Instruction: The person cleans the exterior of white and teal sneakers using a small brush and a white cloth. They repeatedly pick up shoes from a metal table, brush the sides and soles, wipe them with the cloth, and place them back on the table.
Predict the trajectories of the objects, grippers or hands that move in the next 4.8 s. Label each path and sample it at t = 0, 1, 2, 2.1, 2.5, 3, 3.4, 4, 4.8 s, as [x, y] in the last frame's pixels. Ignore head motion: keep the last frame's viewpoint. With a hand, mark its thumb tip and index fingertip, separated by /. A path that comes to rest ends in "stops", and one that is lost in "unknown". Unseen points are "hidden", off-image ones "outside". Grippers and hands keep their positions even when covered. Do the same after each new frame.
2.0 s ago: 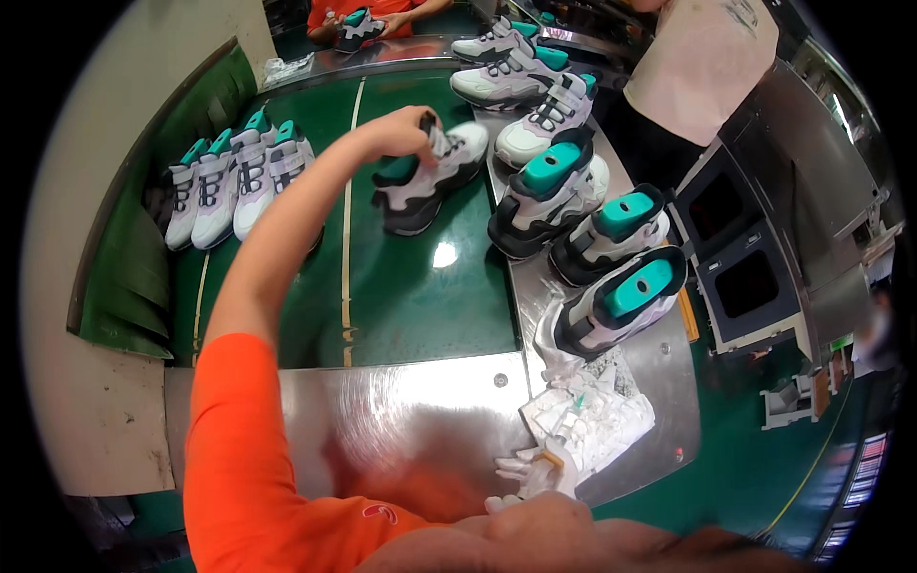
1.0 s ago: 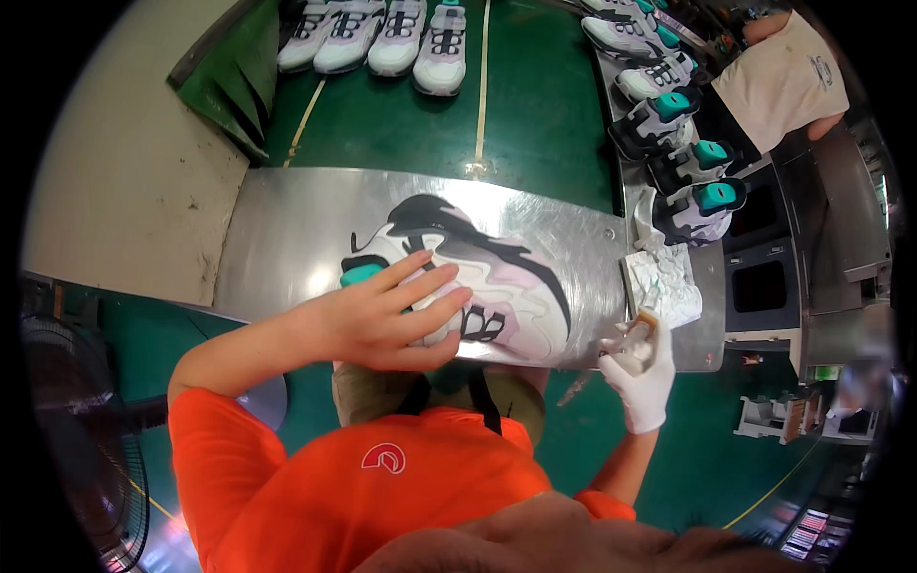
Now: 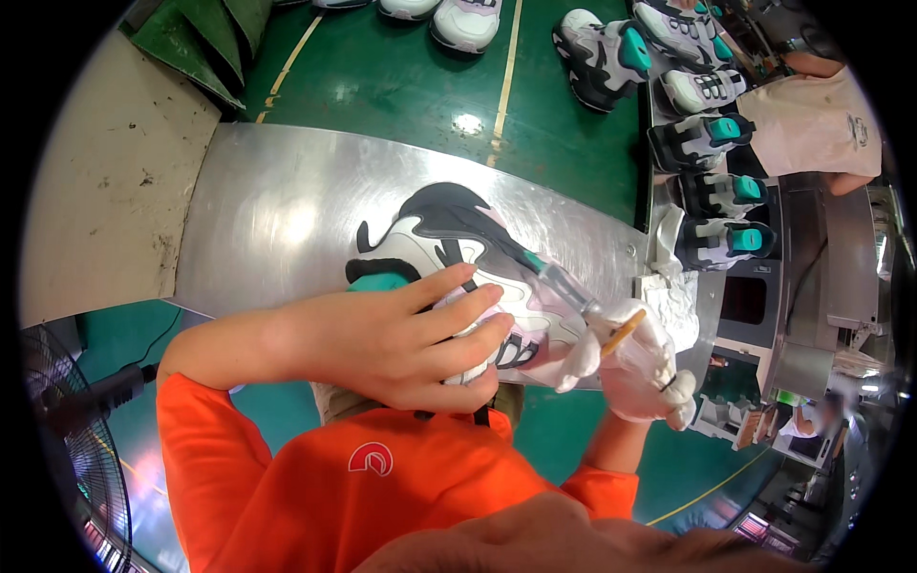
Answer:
white and pink sneaker with teal insert: [466, 284] [470, 282] [491, 290] [491, 292] [494, 309] [495, 319] [505, 318] [580, 296] [461, 234]
clear syringe-like brush with teal tip: [576, 294] [568, 290] [616, 338] [617, 346] [616, 359] [605, 373] [616, 383] [566, 352] [611, 289]
left hand: [460, 363]/[473, 363] [460, 358]/[477, 360] [451, 337]/[480, 345] [451, 337]/[478, 343] [449, 366]/[485, 369] [446, 381]/[479, 377] [456, 376]/[492, 371] [531, 329]/[576, 254] [557, 136]/[562, 91]
right hand: [683, 428]/[598, 305] [683, 384]/[633, 308] [693, 429]/[631, 353] [692, 431]/[628, 356] [667, 446]/[626, 372] [640, 464]/[610, 382] [635, 482]/[607, 388] [523, 461]/[556, 405] [581, 478]/[604, 335]

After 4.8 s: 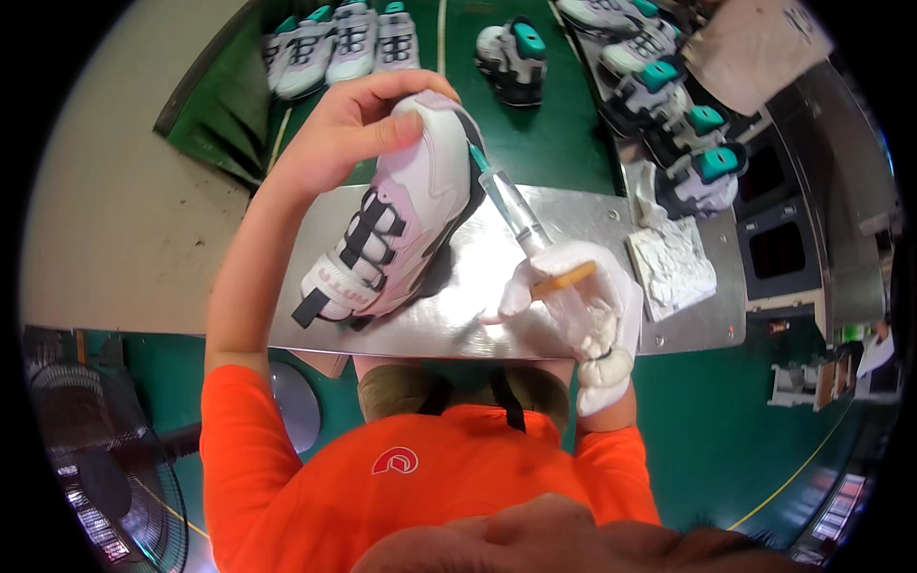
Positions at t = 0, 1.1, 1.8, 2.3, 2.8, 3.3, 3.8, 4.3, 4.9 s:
white and pink sneaker with teal insert: [401, 215] [417, 115] [438, 56] stops
white and pink sneaker with teal insert: [512, 60] [512, 60] [513, 50] [560, 98] [452, 284] [447, 273] [444, 271] [444, 271] [453, 271]
clear syringe-like brush with teal tip: [516, 215] [604, 263] [651, 296] [652, 284] [664, 293] [535, 246] [503, 236] [516, 243] [548, 255]
left hand: [419, 127]/[449, 101] [359, 133]/[379, 138] [525, 33]/[486, 34] [493, 122]/[522, 83] [400, 318]/[421, 298] [413, 303]/[432, 285] [420, 296]/[437, 274] [416, 297]/[438, 275] [406, 293]/[431, 271]
right hand: [567, 409]/[528, 255] [567, 306]/[610, 242] [584, 331]/[616, 309] [604, 314]/[650, 273] [637, 329]/[658, 281] [645, 315]/[583, 260] [646, 290]/[531, 235] [654, 286]/[556, 231] [681, 307]/[591, 248]

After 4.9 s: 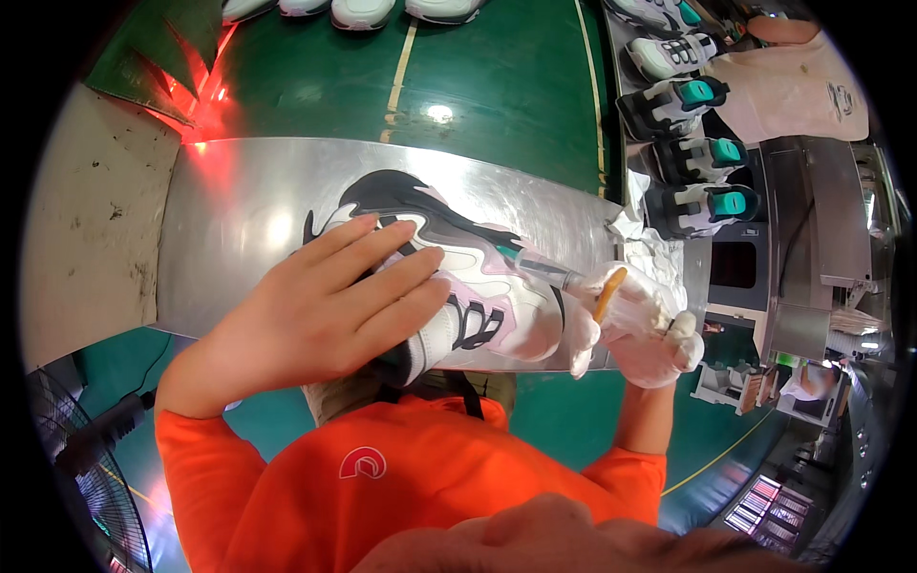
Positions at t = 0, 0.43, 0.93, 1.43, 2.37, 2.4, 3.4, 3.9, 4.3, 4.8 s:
white and pink sneaker with teal insert: [441, 276] [459, 281] [451, 300] [455, 305] [492, 287] [494, 286] [570, 314] [397, 285] [380, 258] [438, 309]
clear syringe-like brush with teal tip: [552, 271] [577, 294] [591, 322] [584, 345] [586, 343] [582, 340] [606, 338] [512, 211] [618, 245] [592, 313]
left hand: [384, 305]/[422, 284] [370, 307]/[420, 276] [397, 359]/[415, 313] [395, 364]/[420, 333] [387, 343]/[455, 274] [391, 337]/[456, 264] [589, 283]/[591, 237] [352, 55]/[391, 31] [272, 248]/[262, 246] [434, 273]/[412, 205]
right hand: [682, 364]/[599, 272] [677, 376]/[605, 294] [663, 406]/[609, 333] [635, 434]/[597, 351] [580, 461]/[585, 363] [569, 459]/[582, 363] [589, 483]/[603, 387] [583, 415]/[518, 250] [641, 383]/[622, 261] [500, 401]/[577, 328]

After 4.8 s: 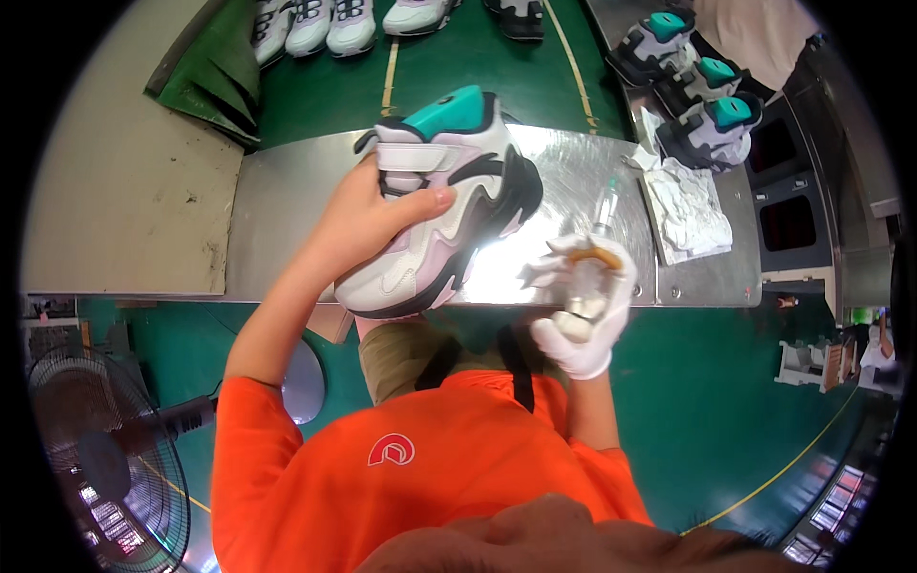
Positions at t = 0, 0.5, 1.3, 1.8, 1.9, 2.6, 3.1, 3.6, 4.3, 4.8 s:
white and pink sneaker with teal insert: [437, 205] [446, 211] [440, 214] [442, 213] [442, 210] [444, 210] [441, 209] [441, 206] [435, 14] outside
clear syringe-like brush with teal tip: [605, 218] [563, 214] [572, 209] [559, 214] [566, 208] [545, 202] [545, 202] [545, 202] [675, 256] [674, 255]
left hand: [446, 199]/[428, 159] [454, 202]/[424, 161] [463, 209]/[435, 174] [463, 210]/[435, 168] [456, 204]/[430, 163] [453, 204]/[428, 160] [452, 202]/[427, 161] [443, 191]/[427, 160] [444, 4]/outside outside
right hand: [531, 325]/[595, 237] [464, 307]/[527, 241] [482, 300]/[536, 239] [477, 308]/[526, 243] [476, 305]/[531, 240] [471, 294]/[519, 235] [476, 295]/[519, 233] [479, 298]/[523, 234] [597, 287]/[659, 257] [593, 287]/[650, 260]

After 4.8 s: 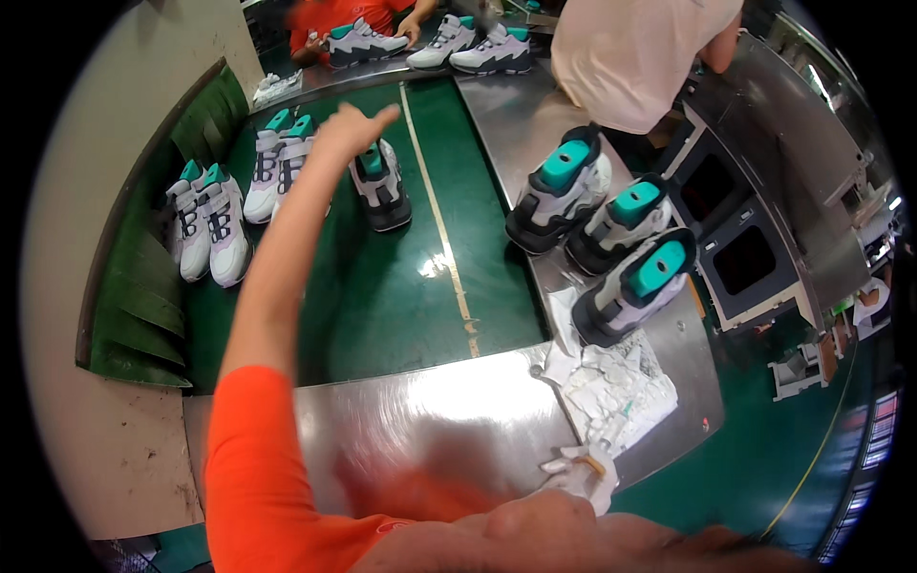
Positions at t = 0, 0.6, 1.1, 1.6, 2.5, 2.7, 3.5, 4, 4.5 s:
white and pink sneaker with teal insert: [378, 180] [392, 409] [386, 504] [392, 509] [399, 515] [397, 514] [401, 515] [423, 499] [430, 489]
clear syringe-like brush with teal tip: [608, 435] [573, 422] [516, 556] [505, 553] [546, 533] [548, 538] [539, 552] [528, 524] [503, 499]
left hand: [387, 117]/[338, 112] [356, 466]/[368, 460] [362, 567]/outside outside outside outside/[395, 572] [387, 571]/[397, 570] [367, 552]/[387, 541] [373, 526]/[412, 449]
right hand: [524, 495]/[581, 449] [551, 490]/[603, 431] outside/[542, 552] outside/[529, 553] outside/[565, 547] outside/[566, 547] outside/[547, 565] outside/[528, 553] outside/[501, 538]

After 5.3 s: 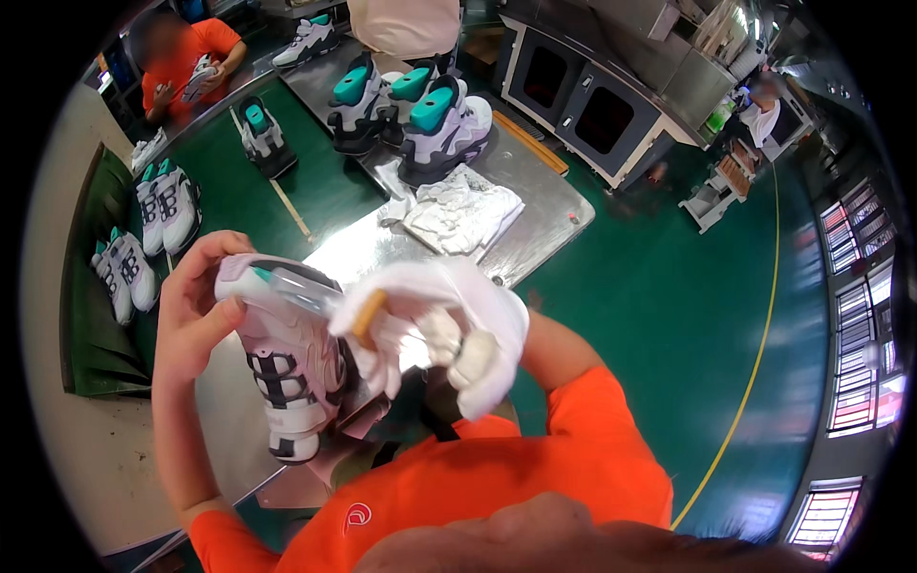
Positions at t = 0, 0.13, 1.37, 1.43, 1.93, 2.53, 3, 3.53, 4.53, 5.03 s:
white and pink sneaker with teal insert: [294, 351] [269, 362] [262, 349] [262, 349] [260, 340] [198, 198] stops
white and pink sneaker with teal insert: [265, 138] [265, 138] [265, 138] [265, 138] [265, 138] [265, 138] [249, 157] [280, 327] [288, 379] [291, 378]
clear syringe-like brush with teal tip: [305, 295] [260, 306] [272, 305] [274, 306] [315, 276] [424, 246] [407, 249] [437, 261] [278, 324] [294, 321]
left hand: [241, 305]/[244, 252] [205, 318]/[205, 264] [173, 315]/[194, 304] [174, 314]/[194, 305] [175, 304]/[195, 296] [205, 207]/[191, 220] [249, 131]/[215, 134] [273, 383]/[277, 361] [292, 433]/[286, 425] [290, 433]/[286, 424]
right hand: [455, 423]/[342, 329] [390, 406]/[292, 322] [334, 305]/[295, 305] [339, 303]/[296, 305] [405, 284]/[337, 272] [413, 321]/[431, 251] [400, 317]/[422, 254] [446, 314]/[445, 255] [374, 289]/[297, 308] [379, 277]/[313, 293]

